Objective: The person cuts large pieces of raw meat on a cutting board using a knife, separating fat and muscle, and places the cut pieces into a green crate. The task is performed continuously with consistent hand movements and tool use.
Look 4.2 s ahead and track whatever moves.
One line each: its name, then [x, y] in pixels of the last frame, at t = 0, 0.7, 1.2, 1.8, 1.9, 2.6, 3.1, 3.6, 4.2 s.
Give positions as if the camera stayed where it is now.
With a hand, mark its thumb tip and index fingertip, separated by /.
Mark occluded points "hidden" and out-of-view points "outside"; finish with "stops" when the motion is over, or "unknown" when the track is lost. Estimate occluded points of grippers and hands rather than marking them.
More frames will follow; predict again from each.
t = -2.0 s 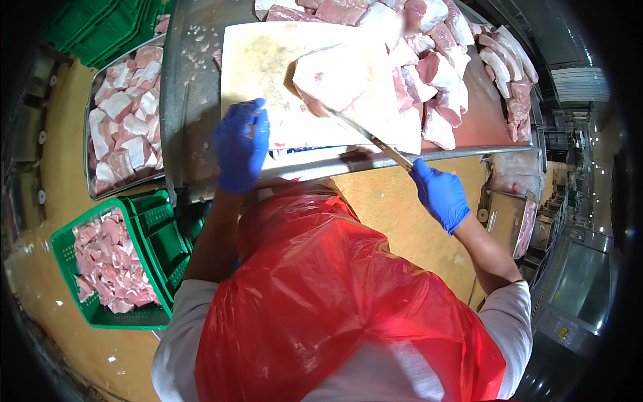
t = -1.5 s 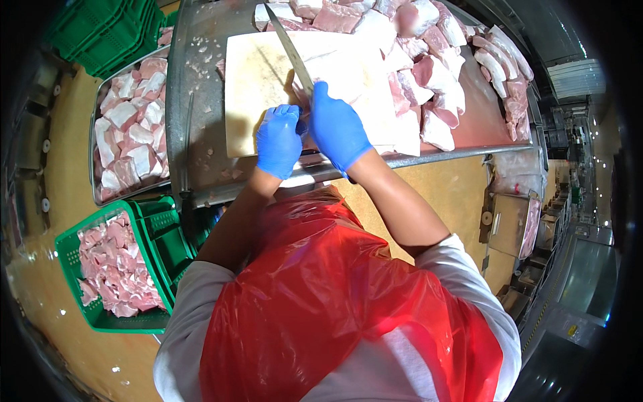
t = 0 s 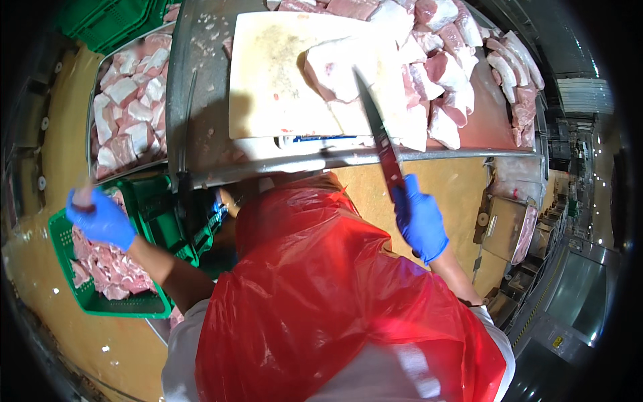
large knife with black handle: [383, 146] [439, 105] [466, 140] [439, 141] [440, 146] [448, 155] [442, 124] [436, 105] [275, 55]
rounded fat-covered pork chunk: [340, 70] [341, 67] [266, 52] hidden hidden hidden hidden hidden hidden
large pink pork chunk with fat edge: hidden [399, 84] [399, 84] [399, 84] [384, 75] [384, 49] [311, 65] [322, 56] [320, 52]
left hand: [88, 187]/[74, 191] [344, 73]/[328, 22] [268, 66]/[266, 24] [399, 91]/[417, 80] [390, 96]/[397, 89] [363, 36]/[369, 13] [294, 64]/[283, 33] [269, 55]/[286, 58] [295, 88]/[289, 93]
right hand: [396, 195]/[404, 187] [438, 105]/[433, 101] [455, 152]/[451, 150] [434, 143]/[428, 138] [433, 149]/[428, 146] [439, 160]/[433, 158] [432, 137]/[426, 135] [425, 131]/[420, 125] [309, 88]/[314, 76]

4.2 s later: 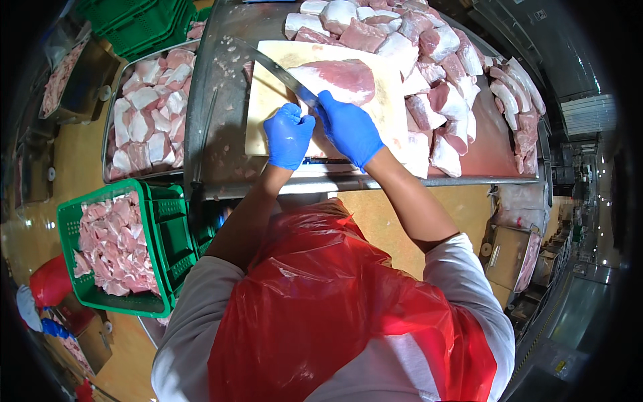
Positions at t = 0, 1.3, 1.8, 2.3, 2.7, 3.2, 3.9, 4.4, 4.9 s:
large knife with black handle: [291, 82] [387, 155] [377, 80] [360, 108] [336, 129] [307, 101] [304, 97] [378, 158] [341, 127]
large pink pork chunk with fat edge: [332, 82] [332, 89] [327, 86] [340, 101] stops
thin meat strip: [301, 105] [190, 140] hidden hidden hidden hidden hidden hidden hidden
thin fatty strip: hidden hidden hidden hidden hidden [309, 120] [293, 116] [103, 188] hidden
left hand: [308, 114]/[302, 118] [187, 149]/[182, 142] [290, 77]/[294, 59] [314, 129]/[322, 119] [308, 128]/[311, 125] [305, 125]/[302, 123] [295, 121]/[287, 116] [106, 189]/[109, 196] [189, 136]/[186, 126]
right hand: [320, 114]/[324, 104] [413, 185]/[411, 173] [375, 85]/[368, 84] [364, 131]/[364, 134] [351, 165]/[358, 162] [330, 142]/[331, 132] [316, 130]/[321, 121] [399, 191]/[402, 185] [366, 150]/[373, 146]

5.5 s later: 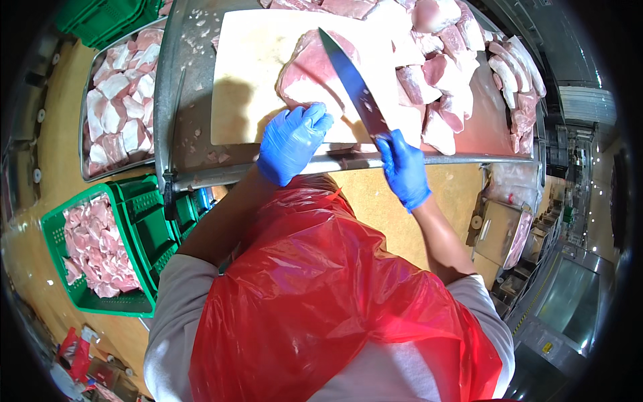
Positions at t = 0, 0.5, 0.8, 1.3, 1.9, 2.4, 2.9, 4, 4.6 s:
large knife with black handle: [364, 100] [344, 125] [364, 130] [367, 142] [371, 111] [417, 68] [283, 45] [337, 142] [297, 93]
flat pink meat slice: hidden [312, 125] [278, 121] [136, 151] hidden hidden hidden hidden hidden
small meat scrap: hidden hidden hidden hidden hidden hidden [281, 76] [190, 107] hidden
left hand: [320, 132]/[326, 119] [301, 141]/[302, 134] [263, 144]/[263, 141] [136, 171]/[130, 169] [295, 26]/[304, 14] [278, 64]/[277, 67] [280, 74]/[273, 82] [186, 118]/[185, 113] [193, 95]/[143, 63]
right hand: [381, 143]/[383, 139] [380, 153]/[379, 144] [400, 162]/[403, 157] [406, 172]/[402, 160] [379, 95]/[366, 99] [416, 69]/[405, 67] [284, 77]/[296, 67] [366, 177]/[365, 164] [307, 114]/[306, 106]

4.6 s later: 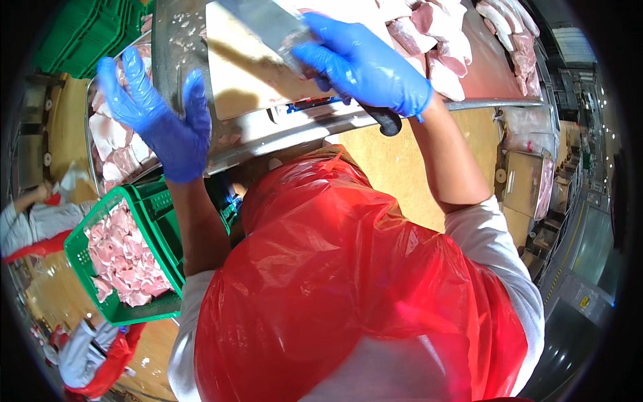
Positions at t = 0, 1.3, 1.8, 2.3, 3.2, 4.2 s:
large knife with black handle: [286, 38] [357, 11] [277, 23] [372, 80] [377, 93] [376, 23]
large pink pork chunk with fat edge: [327, 15] [308, 35] [314, 34] stops
pink meat trimming: hidden hidden [278, 48] [280, 62] [253, 79] hidden
left hand: [188, 65]/[135, 44] [288, 21]/[283, 11] [268, 76]/[270, 64] [289, 67]/[272, 57] [242, 83]/[235, 85] [210, 53]/[212, 41]
right hand: [300, 53]/[299, 50] [355, 13]/[348, 17] [302, 51]/[306, 44] [407, 124]/[412, 119] [423, 122]/[424, 111] [377, 20]/[366, 20]

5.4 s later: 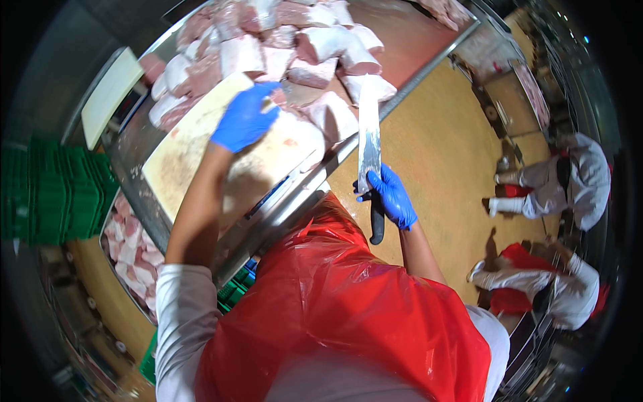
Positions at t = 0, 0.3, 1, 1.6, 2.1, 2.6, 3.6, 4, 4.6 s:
large knife with black handle: [370, 161] [384, 155] [338, 118] [360, 84] [348, 111] [368, 111] [331, 81] [218, 153] [279, 186]
rectangular fat-capped pork chunk: [333, 118] [333, 118] [308, 114] [314, 72] [325, 106] [335, 122] [213, 150] [212, 151] [223, 148]
small meat trimming: hidden hidden hidden hidden hidden hidden hidden [202, 193] [218, 186]
left hand: [277, 109]/[274, 92] [337, 128]/[336, 93] [316, 99]/[303, 107] [320, 98]/[312, 102] [297, 87]/[287, 67] [341, 117]/[335, 118] [203, 200]/[192, 193] [209, 197]/[191, 187] [199, 192]/[198, 193]
right hand: [370, 170]/[361, 169] [379, 176]/[373, 178] [334, 124]/[332, 121] [355, 98]/[346, 93] [345, 118]/[341, 115] [366, 118]/[359, 116] [335, 93]/[326, 92] [252, 176]/[241, 163] [318, 195]/[309, 185]

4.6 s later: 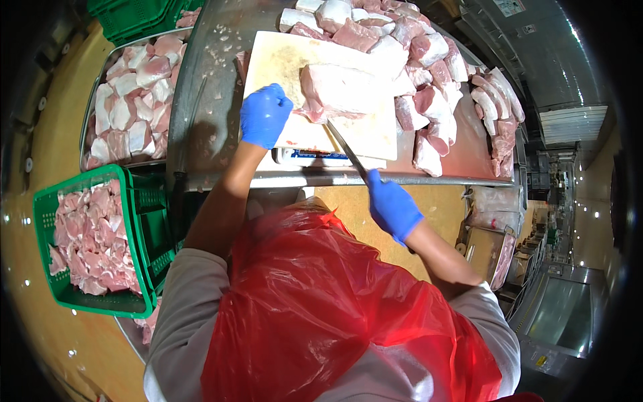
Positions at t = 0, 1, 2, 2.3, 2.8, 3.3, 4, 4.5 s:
large knife with black handle: [354, 159] [380, 160] [385, 97] [384, 84] [315, 103] [383, 122] [414, 158] [409, 109]
small meat trimming: [307, 111] [108, 174] hidden hidden hidden hidden hidden hidden
pink meat strip: hidden hidden hidden hidden [325, 132] [329, 127] [125, 163] hidden
left hand: [288, 97]/[283, 97] [119, 159]/[114, 162] [328, 71]/[325, 63] [286, 123]/[285, 108] [306, 121]/[306, 119] [310, 133]/[317, 119] [127, 167]/[119, 172] [199, 62]/[204, 41]
right hand: [376, 191]/[375, 179] [398, 196]/[400, 190] [383, 92]/[379, 93] [377, 102]/[373, 103] [346, 133]/[347, 124] [406, 156]/[407, 150] [425, 182]/[426, 174] [412, 107]/[402, 102]

